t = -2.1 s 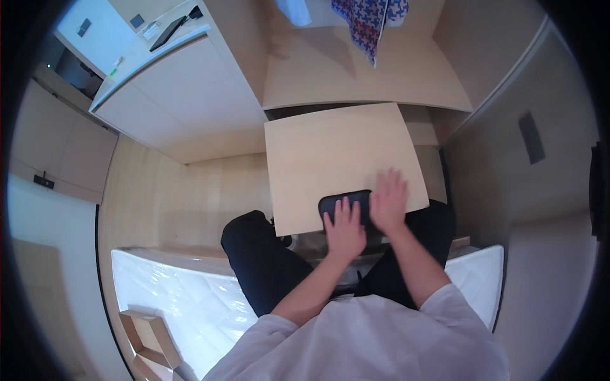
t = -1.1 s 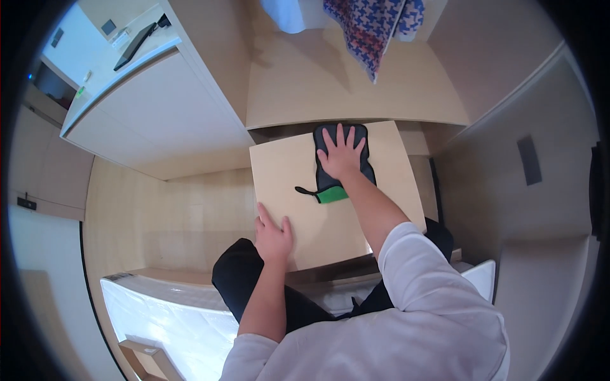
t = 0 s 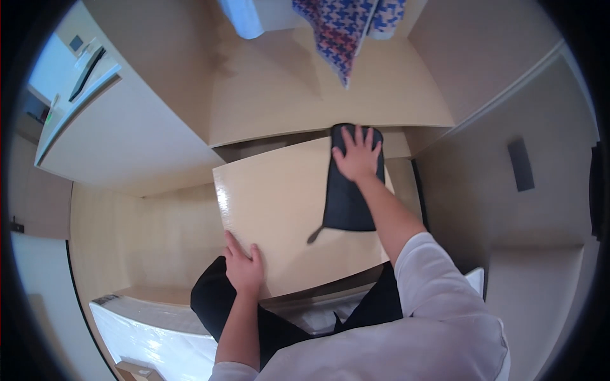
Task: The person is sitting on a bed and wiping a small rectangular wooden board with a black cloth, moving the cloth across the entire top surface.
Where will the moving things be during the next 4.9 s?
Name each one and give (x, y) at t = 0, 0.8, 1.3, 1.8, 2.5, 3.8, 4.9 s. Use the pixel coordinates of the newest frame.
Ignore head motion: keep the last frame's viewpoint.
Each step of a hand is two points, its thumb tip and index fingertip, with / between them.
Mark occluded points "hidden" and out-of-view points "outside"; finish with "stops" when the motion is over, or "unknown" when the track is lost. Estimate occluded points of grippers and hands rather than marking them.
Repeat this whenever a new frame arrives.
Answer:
black cloth with green underside: (355, 179) (373, 233) (359, 218) (295, 183) (286, 265) (254, 220) (254, 198)
left hand: (252, 248)/(224, 233) (250, 237)/(224, 224) (244, 239)/(231, 240) (250, 239)/(238, 242) (274, 264)/(253, 250) (269, 208)/(250, 186) (260, 167)/(240, 149)
right hand: (335, 150)/(346, 128) (366, 222)/(386, 203) (334, 201)/(348, 174) (263, 171)/(277, 145) (288, 280)/(285, 257) (373, 215)/(390, 195) (378, 221)/(394, 200)

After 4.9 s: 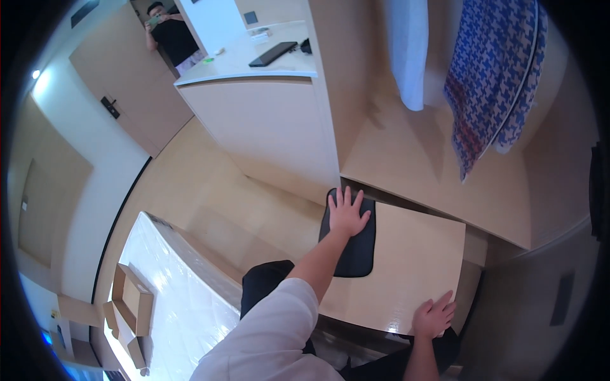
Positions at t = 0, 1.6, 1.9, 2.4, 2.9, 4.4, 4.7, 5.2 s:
black cloth with green underside: (349, 233) (363, 237) (333, 297) (342, 249) (341, 232) (357, 249) (365, 307) (364, 302)
left hand: (368, 212)/(359, 190) (380, 236)/(377, 210) (353, 304)/(351, 277) (356, 231)/(347, 207) (351, 217)/(345, 195) (379, 252)/(376, 226) (385, 316)/(384, 291) (325, 256)/(311, 241)
right hand: (431, 304)/(452, 293) (426, 300)/(449, 290) (433, 297)/(454, 288) (429, 302)/(452, 292) (427, 300)/(450, 289) (427, 299)/(449, 289) (434, 292)/(455, 284) (347, 299)/(354, 278)

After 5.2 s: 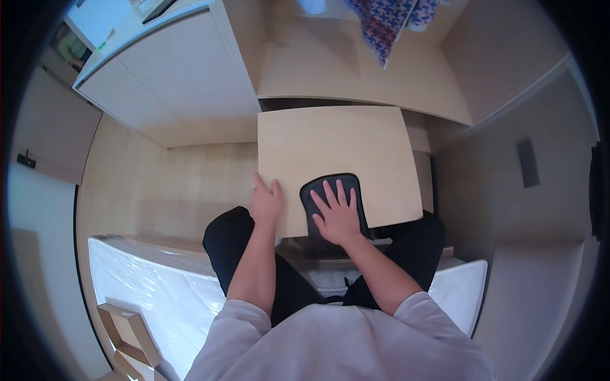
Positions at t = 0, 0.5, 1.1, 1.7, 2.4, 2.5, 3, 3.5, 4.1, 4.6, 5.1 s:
black cloth with green underside: (334, 211) (327, 151) (354, 219) (365, 156) (374, 185) (378, 206) (385, 170) (386, 146) (393, 207) (377, 155) (372, 147)
left hand: (276, 181)/(256, 173) (282, 185)/(265, 186) (274, 184)/(263, 186) (276, 187)/(263, 195) (274, 179)/(262, 187) (273, 179)/(260, 186) (274, 186)/(262, 195) (273, 186)/(263, 196) (274, 181)/(262, 188) (274, 187)/(263, 194) (276, 185)/(266, 194)
right hand: (316, 216)/(313, 191) (308, 132)/(305, 112) (337, 226)/(340, 200) (349, 144)/(345, 124) (361, 181)/(373, 158) (366, 201)/(383, 179) (381, 145)/(398, 129) (394, 119)/(403, 124) (383, 203)/(404, 186) (364, 136)/(373, 116) (354, 142)/(366, 121)

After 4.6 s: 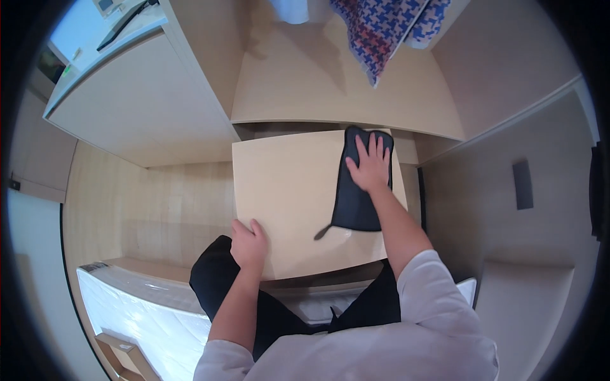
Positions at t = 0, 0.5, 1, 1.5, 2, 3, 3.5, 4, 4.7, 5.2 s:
black cloth with green underside: (363, 179) (357, 171) (336, 242) (315, 186) (286, 176) (277, 238) (257, 183) (276, 252) (264, 188) (265, 179)
left hand: (254, 221)/(243, 228) (256, 219)/(245, 227) (254, 213)/(243, 221) (257, 220)/(246, 226) (259, 215)/(249, 222) (297, 221)/(280, 193) (261, 148)/(246, 128) (300, 249)/(284, 225) (277, 155)/(261, 133) (282, 167)/(266, 146)
right hand: (348, 159)/(359, 135) (338, 167)/(351, 142) (313, 251)/(329, 222) (292, 173)/(298, 144) (262, 180)/(274, 150) (375, 214)/(392, 195) (370, 218)/(389, 197) (374, 210)/(391, 192) (369, 219)/(390, 199) (368, 214)/(388, 194)

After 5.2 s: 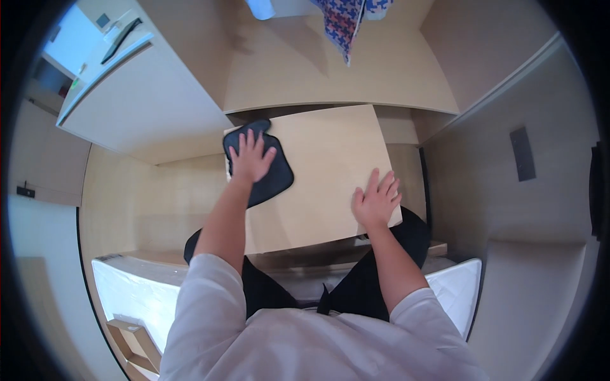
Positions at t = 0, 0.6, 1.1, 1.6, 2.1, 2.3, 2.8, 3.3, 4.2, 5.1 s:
black cloth with green underside: (258, 163) (266, 212) (244, 145) (243, 176) (259, 220) (259, 192) (245, 147) (289, 213) (311, 141) (318, 219)
left hand: (273, 150)/(259, 132) (290, 211)/(274, 184) (238, 126)/(226, 134) (234, 159)/(228, 170) (269, 214)/(241, 199) (268, 177)/(243, 160) (258, 127)/(246, 127) (314, 218)/(303, 190) (328, 130)/(315, 108) (252, 199)/(230, 187)

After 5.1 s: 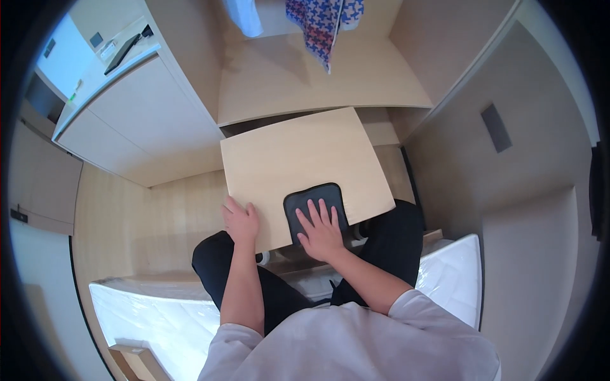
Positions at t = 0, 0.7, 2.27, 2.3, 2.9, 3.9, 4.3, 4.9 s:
black cloth with green underside: (315, 215) (263, 163) (349, 167) (349, 163) (303, 183) (263, 207) (242, 178) (264, 241)
left hand: (250, 205)/(227, 195) (249, 209)/(229, 201) (249, 209)/(230, 205) (250, 209)/(231, 205) (251, 205)/(232, 202) (273, 187)/(252, 170) (230, 141)/(219, 147) (257, 225)/(233, 221)
right hand: (301, 235)/(299, 210) (243, 155)/(245, 134) (334, 158)/(346, 138) (334, 151)/(345, 131) (281, 187)/(288, 161) (368, 183)/(383, 166) (364, 189)/(382, 170) (365, 179)/(381, 163)

